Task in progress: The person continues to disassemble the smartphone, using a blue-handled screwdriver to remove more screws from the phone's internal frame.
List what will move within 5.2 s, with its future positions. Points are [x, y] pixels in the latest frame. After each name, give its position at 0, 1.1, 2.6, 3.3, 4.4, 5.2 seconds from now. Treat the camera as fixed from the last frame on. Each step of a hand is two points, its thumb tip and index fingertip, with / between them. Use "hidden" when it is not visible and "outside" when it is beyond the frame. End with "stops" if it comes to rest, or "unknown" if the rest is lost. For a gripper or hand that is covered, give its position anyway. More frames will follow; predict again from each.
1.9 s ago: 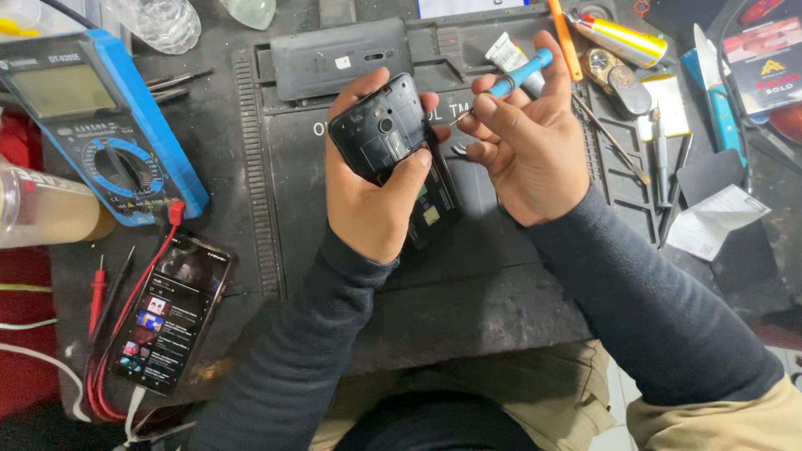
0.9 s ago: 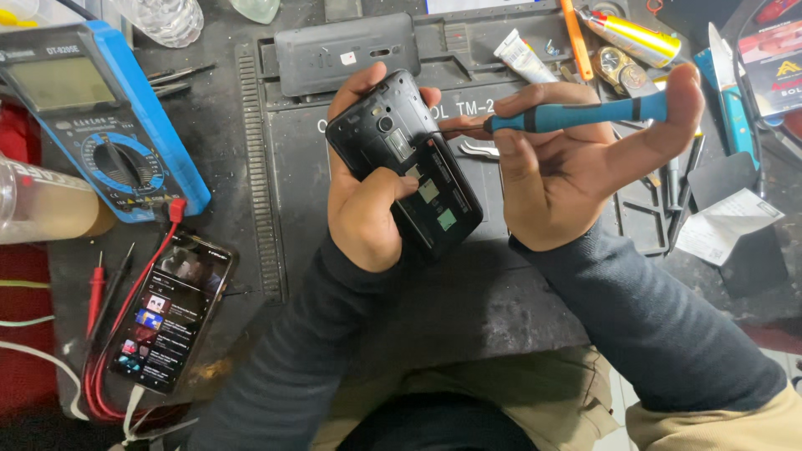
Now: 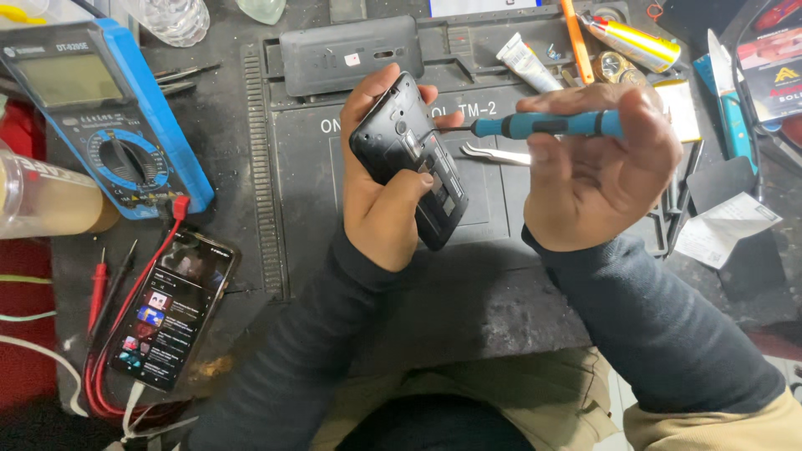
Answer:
black smartphone with back cover removed: [411, 160] [414, 162] [381, 163] [385, 164] [354, 133] [349, 131]
blue-handled screwdriver: [536, 124] [561, 116] [477, 175] [483, 159] [461, 130] [450, 154]
left hand: [424, 184]/[395, 80] [423, 174]/[397, 81] [311, 121]/[356, 70] [318, 122]/[352, 75] [313, 89]/[329, 37] [292, 89]/[346, 41]
right hand: [549, 134]/[637, 101] [545, 131]/[684, 93] [468, 194]/[554, 160] [510, 160]/[558, 120] [474, 133]/[505, 115] [466, 145]/[454, 119]

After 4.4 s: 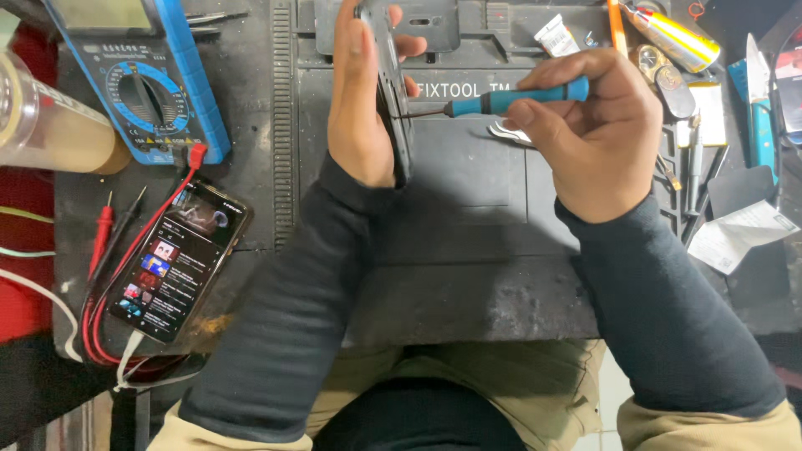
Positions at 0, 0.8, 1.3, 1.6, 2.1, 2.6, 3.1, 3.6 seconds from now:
black smartphone with back cover removed: [390, 94] [386, 90] [387, 90] [389, 90] [390, 91] [388, 90] [385, 89] [456, 127]
blue-handled screwdriver: [501, 101] [489, 124] [496, 121] [496, 124] [496, 119] [495, 122] [503, 116] [642, 59]
left hand: [358, 38]/outside [338, 34]/outside [343, 38]/outside [350, 32]/outside [348, 29]/outside [346, 27]/[394, 4] [341, 30]/[388, 2] [477, 168]/[476, 99]
right hand: [514, 106]/[550, 89] [509, 115]/[496, 88] [487, 133]/[494, 103] [489, 132]/[497, 96] [479, 131]/[498, 94] [484, 131]/[501, 87] [498, 119]/[511, 99] [608, 24]/[604, 33]

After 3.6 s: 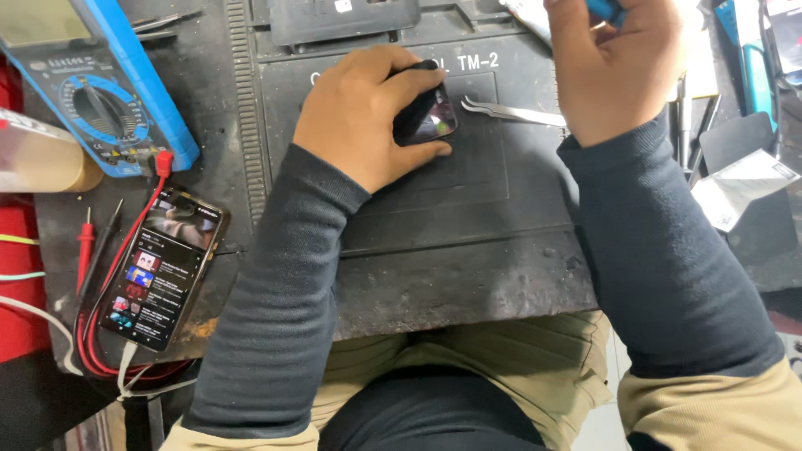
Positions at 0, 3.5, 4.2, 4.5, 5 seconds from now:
black smartphone with back cover removed: [420, 106] [245, 45] [276, 31] [280, 39] [283, 45]
blue-handled screwdriver: [604, 9] hidden [452, 86] [444, 95] [458, 103]
left hand: [447, 147]/[437, 74] outside [170, 18]/outside [172, 21]/outside [175, 29]/outside
right hand: outside outside [448, 94]/[442, 61] [441, 102]/[435, 72] [455, 112]/[450, 84]

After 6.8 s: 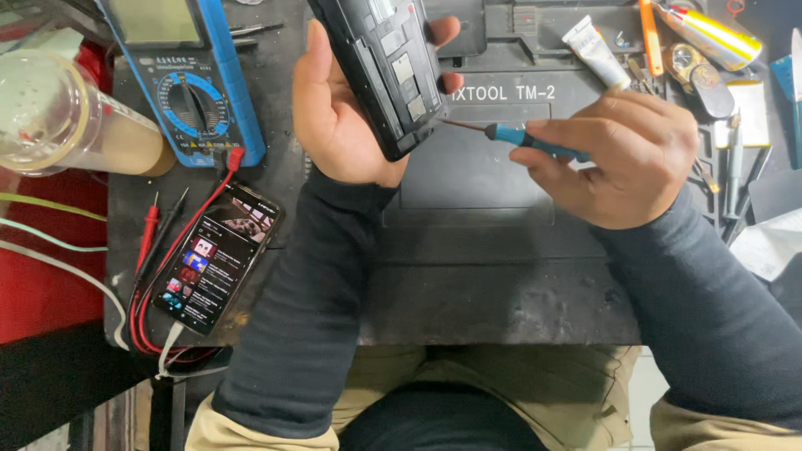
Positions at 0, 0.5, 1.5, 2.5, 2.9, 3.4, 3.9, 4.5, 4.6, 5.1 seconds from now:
black smartphone with back cover removed: [380, 65] [412, 73] [423, 73] [433, 77] [433, 75] [434, 73] [435, 74] [431, 74] stops
blue-handled screwdriver: [520, 138] [503, 156] [499, 151] [524, 136] [517, 141] [521, 139] [522, 139] [514, 145] stops
left hand: [312, 37]/[396, 1] [369, 43]/[435, 6] [402, 51]/[436, 2] [415, 60]/[434, 10] [415, 62]/[429, 8] [416, 57]/[428, 8] [414, 55]/[427, 6] [415, 55]/[447, 23] stops
right hand: [515, 159]/[536, 126] [500, 169]/[509, 140] [491, 168]/[502, 136] [497, 155]/[517, 96] [505, 147]/[510, 110] [494, 155]/[510, 120] [498, 145]/[512, 131] [495, 153]/[510, 136] stops

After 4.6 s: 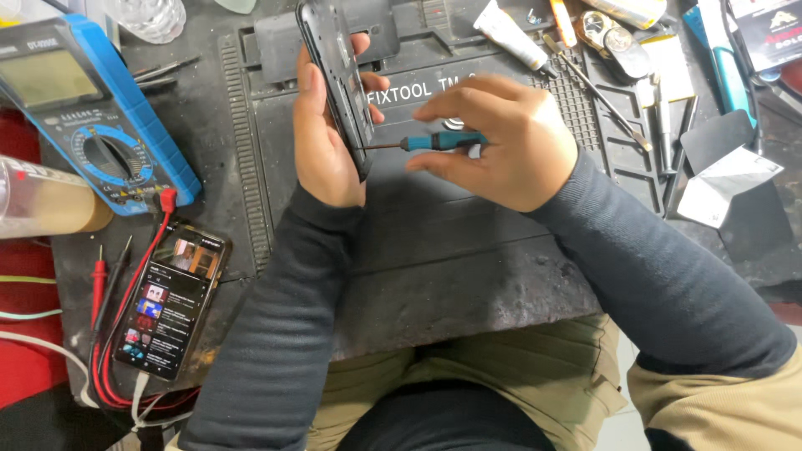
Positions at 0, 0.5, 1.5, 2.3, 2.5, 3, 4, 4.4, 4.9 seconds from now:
black smartphone with back cover removed: [336, 85] [334, 82] [351, 47] [250, 84] [238, 88] [178, 85] [199, 75] [206, 83] [222, 80]
blue-handled screwdriver: [432, 142] [432, 141] [492, 97] [425, 154] [381, 158] [374, 80] [404, 87] [401, 154] [416, 131]
left hand: [314, 71]/[347, 33] [311, 68]/[346, 32] [366, 85]/[333, 16] [174, 39]/[253, 18] [149, 46]/[219, 22] [62, 52]/[139, 14] [70, 53]/[197, 3] [62, 70]/[210, 11] [90, 76]/[240, 1]
right hand: [412, 161]/[422, 125] [412, 155]/[424, 130] [452, 91]/[471, 85] [403, 161]/[407, 139] [375, 161]/[362, 148] [351, 86]/[364, 92] [394, 90]/[391, 73] [400, 162]/[400, 143] [405, 152]/[418, 121]

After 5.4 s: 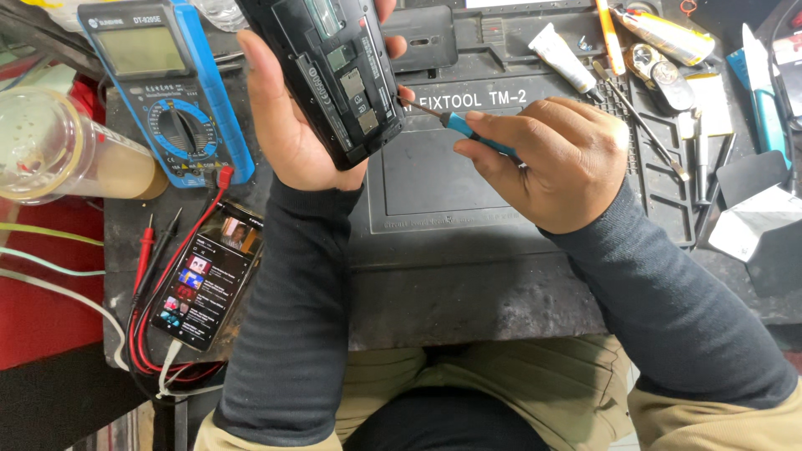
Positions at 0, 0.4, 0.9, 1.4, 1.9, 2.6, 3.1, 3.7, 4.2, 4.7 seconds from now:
black smartphone with back cover removed: [331, 73] [340, 75] [341, 75] [377, 74] [400, 73] [396, 77] [394, 78] stops
left hand: [241, 50]/[360, 0] [258, 51]/[364, 1] [265, 48]/[367, 3] [342, 61]/[400, 18] [377, 55]/[419, 55] [368, 51]/[417, 46] [366, 49]/[416, 42] [368, 50]/[421, 42] [363, 50]/[417, 42] [361, 49]/[413, 39]
right hand: [458, 146]/[473, 119] [458, 143]/[475, 120] [455, 142]/[472, 122] [455, 136]/[466, 118] [458, 136]/[464, 124] [465, 126]/[479, 117] [465, 127]/[474, 86] [456, 136]/[483, 106] [461, 132]/[481, 111] [467, 127]/[477, 117]

